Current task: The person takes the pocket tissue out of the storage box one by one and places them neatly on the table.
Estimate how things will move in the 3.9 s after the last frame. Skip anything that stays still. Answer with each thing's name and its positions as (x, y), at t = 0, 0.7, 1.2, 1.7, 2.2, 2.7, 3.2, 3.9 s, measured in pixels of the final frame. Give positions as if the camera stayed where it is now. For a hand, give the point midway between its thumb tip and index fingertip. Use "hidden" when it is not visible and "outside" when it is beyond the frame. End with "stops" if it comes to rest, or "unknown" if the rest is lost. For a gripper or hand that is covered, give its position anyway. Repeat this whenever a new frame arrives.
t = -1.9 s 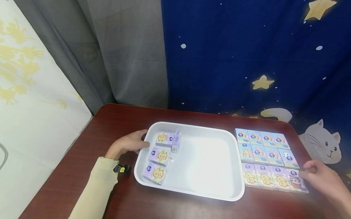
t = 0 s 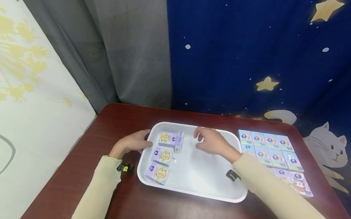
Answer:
purple tissue pack with yellow cartoon: (179, 141) (178, 143) (180, 145) (186, 143) (198, 146) (216, 150) (242, 159) (262, 184)
right hand: (193, 142) (175, 143) (177, 143) (182, 140) (192, 141) (213, 143) (240, 152) (262, 177)

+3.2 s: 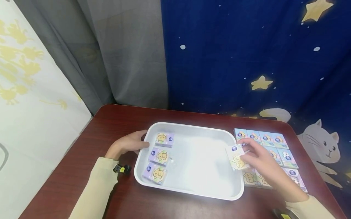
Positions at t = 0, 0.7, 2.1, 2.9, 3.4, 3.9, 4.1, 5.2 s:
purple tissue pack with yellow cartoon: (237, 157) (257, 181) (254, 199) (253, 203) stops
right hand: (236, 150) (258, 175) (253, 196) (249, 179) (228, 155) (205, 144) (197, 143) (153, 168)

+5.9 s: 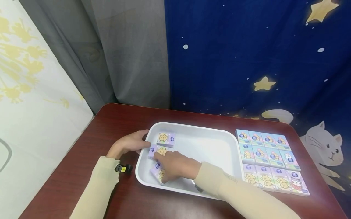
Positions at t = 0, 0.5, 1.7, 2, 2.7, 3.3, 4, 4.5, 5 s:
purple tissue pack with yellow cartoon: (160, 172) (162, 172) (182, 167) (192, 168) (214, 169) (237, 174) (263, 190) (271, 197) (277, 203)
right hand: (156, 173) (158, 172) (177, 162) (187, 162) (209, 162) (233, 166) (262, 182) unknown

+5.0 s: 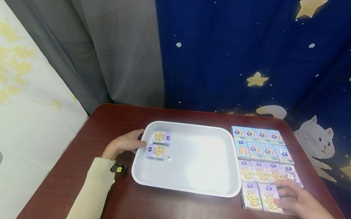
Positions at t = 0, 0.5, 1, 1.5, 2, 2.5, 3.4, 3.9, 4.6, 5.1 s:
purple tissue pack with yellow cartoon: (270, 197) (269, 196) (264, 194) stops
purple tissue pack with yellow cartoon: (156, 151) (156, 151) (156, 151) (156, 151) (156, 151) (156, 151) (155, 152) (155, 154) (160, 158) (168, 155)
right hand: (271, 195) (270, 196) (262, 180) (236, 158) (210, 147) (186, 143) (152, 151) (151, 152) (155, 155) (164, 151)

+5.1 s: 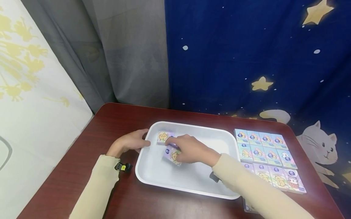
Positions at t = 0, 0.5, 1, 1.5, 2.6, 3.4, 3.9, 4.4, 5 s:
purple tissue pack with yellow cartoon: (172, 155) (184, 154) (199, 156) (217, 159) (252, 173) (280, 193) hidden hidden (288, 203)
right hand: (168, 152) (181, 152) (195, 153) (214, 155) (251, 167) (278, 187) unknown

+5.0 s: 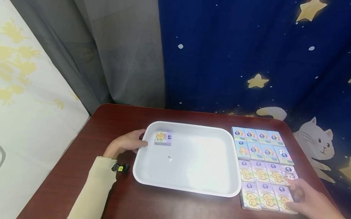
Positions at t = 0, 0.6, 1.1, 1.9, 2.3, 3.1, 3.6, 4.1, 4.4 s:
purple tissue pack with yellow cartoon: (163, 137) (163, 137) (163, 137) (163, 137) (163, 137) (161, 140) (161, 144) (168, 145) (178, 141)
right hand: (284, 198) (252, 163) (224, 147) (194, 137) (179, 135) (160, 137) (160, 144) (168, 145) (177, 142)

